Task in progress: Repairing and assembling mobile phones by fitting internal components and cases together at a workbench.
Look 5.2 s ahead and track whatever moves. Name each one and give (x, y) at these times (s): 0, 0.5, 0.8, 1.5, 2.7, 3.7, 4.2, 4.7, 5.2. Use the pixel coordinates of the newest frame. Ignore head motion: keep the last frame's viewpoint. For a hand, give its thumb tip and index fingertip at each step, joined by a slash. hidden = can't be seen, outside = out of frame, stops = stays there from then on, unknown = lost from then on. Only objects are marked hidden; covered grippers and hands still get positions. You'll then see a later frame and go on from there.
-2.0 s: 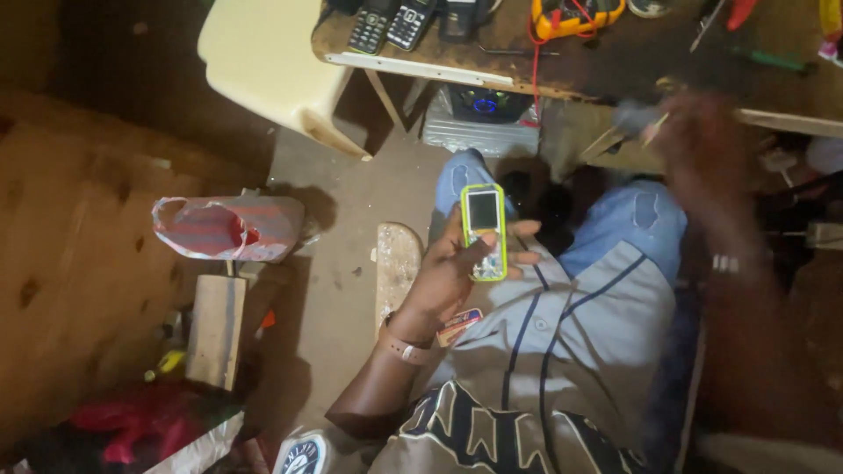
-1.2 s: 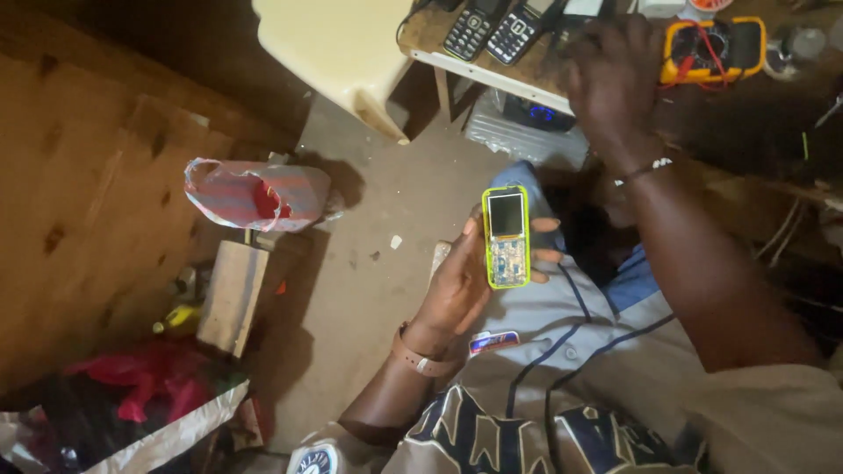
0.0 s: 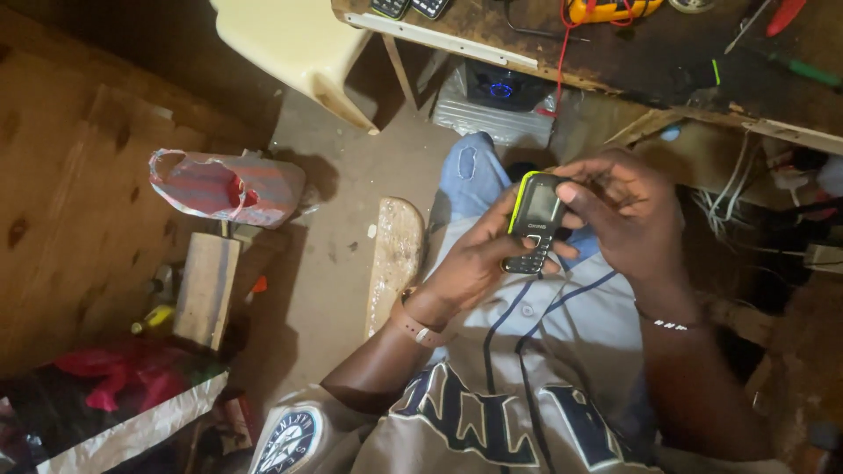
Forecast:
lime-green phone body: (529, 221) (538, 225) (550, 223) (582, 233) (582, 241) (556, 219) (539, 217) (554, 217) (545, 220)
black phone front cover with keypad: (536, 225) (544, 230) (555, 229) (580, 240) hidden hidden hidden hidden (544, 221)
left hand: (536, 243)/(554, 184) (538, 248)/(546, 171) (545, 236)/(574, 218) (558, 251)/(576, 222) (545, 258)/(562, 215) (522, 236)/(538, 210) (503, 220)/(515, 209) (526, 235)/(540, 205) (520, 238)/(534, 212)
right hand: (562, 186)/(562, 173) (564, 195)/(567, 167) (585, 189)/(577, 182) (572, 246)/(573, 220) (581, 240)/(587, 225) (602, 211)/(587, 195) (567, 204)/(554, 185) (571, 223)/(567, 204) (591, 213)/(566, 208)

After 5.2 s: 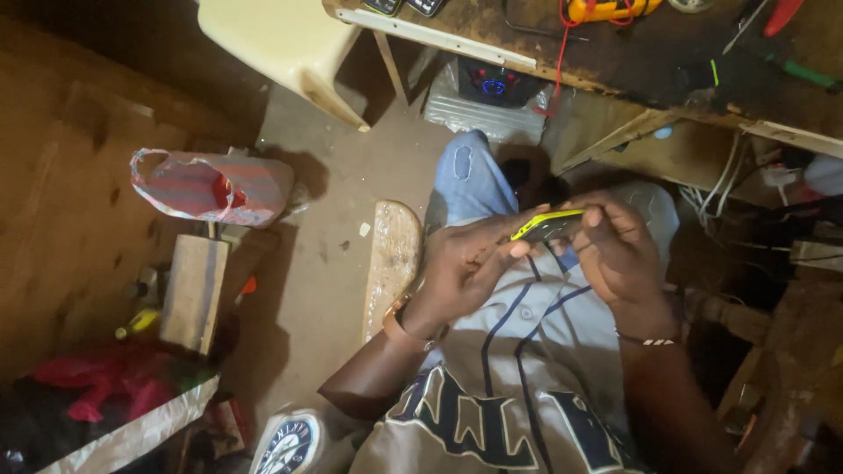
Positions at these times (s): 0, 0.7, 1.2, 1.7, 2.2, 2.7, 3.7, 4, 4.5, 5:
lime-green phone body: (548, 224) (466, 207) (409, 187) (420, 185) (490, 195) (500, 192) (570, 236) (596, 231) (583, 225) (586, 225)
black phone front cover with keypad: (551, 229) (475, 209) hidden hidden hidden hidden hidden hidden hidden hidden
dark grey phone back cover: hidden outside outside (544, 69) (565, 186) (532, 208) (583, 239) (613, 232) (590, 227) (594, 227)
navy blue phone with green trim: (424, 4) (424, 4) (424, 4) (424, 4) (424, 4) (424, 4) outside outside (533, 189) (547, 200)
left hand: (525, 245)/(538, 218) (451, 181)/(492, 197) (393, 169)/(415, 135) (372, 161)/(427, 128) (458, 168)/(500, 142) (527, 212)/(521, 153) outside outside (523, 196)/(531, 147) (580, 233)/(559, 174)
right hand: (592, 216)/(566, 210) (519, 63)/(526, 62) (519, 1)/(530, 10) (592, 81)/(588, 89) (596, 218)/(603, 185) (546, 236)/(557, 228) (579, 247)/(567, 221) (596, 243)/(583, 212) (586, 238)/(577, 221) (587, 234)/(582, 224)

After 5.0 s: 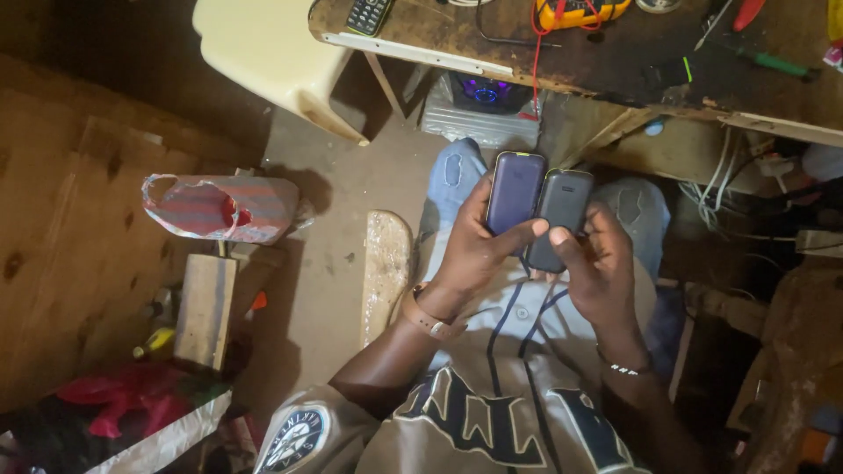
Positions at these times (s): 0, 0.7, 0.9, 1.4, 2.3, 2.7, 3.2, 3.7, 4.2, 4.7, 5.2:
lime-green phone body: (558, 220) (570, 241) (576, 261) (575, 240) (587, 218) (590, 249) (588, 248) (571, 242) (550, 263) (557, 264) (589, 243)
dark grey phone back cover: (558, 220) (569, 245) (575, 269) (575, 242) (587, 218) (590, 253) (588, 252) (570, 237) (555, 253) (559, 254) (591, 246)
navy blue phone with green trim: (515, 198) (519, 221) (519, 247) (516, 223) (515, 224) (512, 241) (513, 239) (518, 233) (514, 231) (515, 221) (526, 243)
left hand: (551, 228)/(529, 172) (546, 258)/(542, 213) (552, 268)/(549, 243) (544, 254)/(548, 222) (549, 244)/(547, 226) (547, 274)/(541, 245) (547, 265)/(545, 250) (538, 242)/(551, 230) (545, 240)/(550, 223) (548, 250)/(549, 222) (554, 271)/(561, 235)
right hand: (559, 229)/(555, 219) (566, 247)/(580, 228) (560, 263)/(576, 239) (582, 242)/(595, 223) (592, 216)/(585, 234) (582, 258)/(579, 255) (632, 258)/(603, 229) (590, 233)/(582, 212) (542, 276)/(554, 259) (556, 290)/(578, 252) (647, 223)/(638, 262)

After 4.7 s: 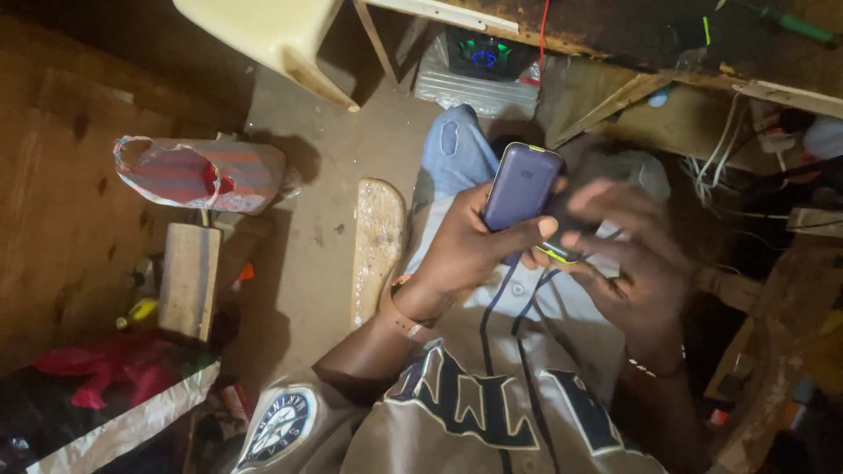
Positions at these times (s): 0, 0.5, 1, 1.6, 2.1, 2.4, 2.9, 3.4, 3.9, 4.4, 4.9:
lime-green phone body: (562, 242) (595, 221) (597, 224) (620, 241) (623, 257) (630, 263) (624, 251) (624, 254) (620, 261) (618, 257) (611, 250)
dark grey phone back cover: (565, 232) (597, 223) (594, 230) hidden hidden hidden (624, 255) (623, 258) (619, 264) (618, 260) (612, 254)
navy blue phone with green trim: (520, 195) (530, 219) outside (419, 68) (488, 216) (484, 220) (488, 213) (513, 207) (503, 222) (513, 225) (516, 211)
black phone with green trim: hidden hidden hidden (495, 48) (607, 234) (602, 246) (584, 237) (591, 237) (567, 251) (573, 245) (572, 236)
left hand: (553, 227)/(554, 197) (557, 249)/(566, 211) outside (474, 81)/(448, 46) (547, 244)/(523, 217) (544, 252)/(521, 224) (536, 255)/(537, 241) (547, 256)/(554, 235) (509, 210)/(513, 203) (523, 219)/(543, 186) (552, 255)/(536, 191)
right hand: (560, 269)/(585, 229) (659, 200)/(645, 241) (593, 216)/(597, 207) (583, 246)/(593, 222) (597, 253)/(599, 233) (607, 259)/(607, 240) (589, 241)/(609, 209) (586, 233)/(597, 237) (576, 245)/(586, 246) (580, 237)/(587, 237) (568, 236)/(581, 234)

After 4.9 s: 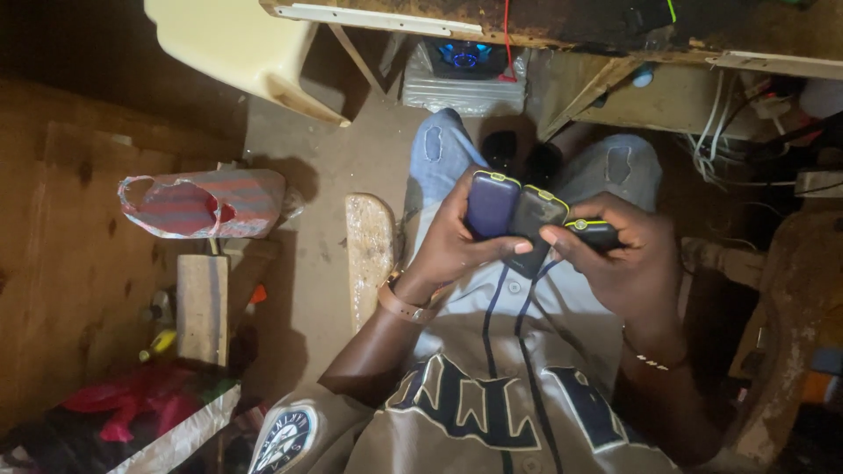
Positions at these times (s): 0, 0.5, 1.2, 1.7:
lime-green phone body: (589, 237) (577, 235) (548, 253) (546, 256)
dark grey phone back cover: (590, 241) (577, 238) (550, 258) (549, 261)
navy blue phone with green trim: (491, 208) (504, 204) (499, 222) (504, 228)
black phone with green trim: (535, 229) (519, 224) (497, 245) (502, 250)
left hand: (532, 248)/(509, 186) (539, 241)/(533, 178) (516, 252)/(528, 202) (514, 263)/(537, 214)
right hand: (544, 227)/(557, 224) (536, 211)/(550, 190) (545, 269)/(539, 246) (541, 272)/(537, 247)

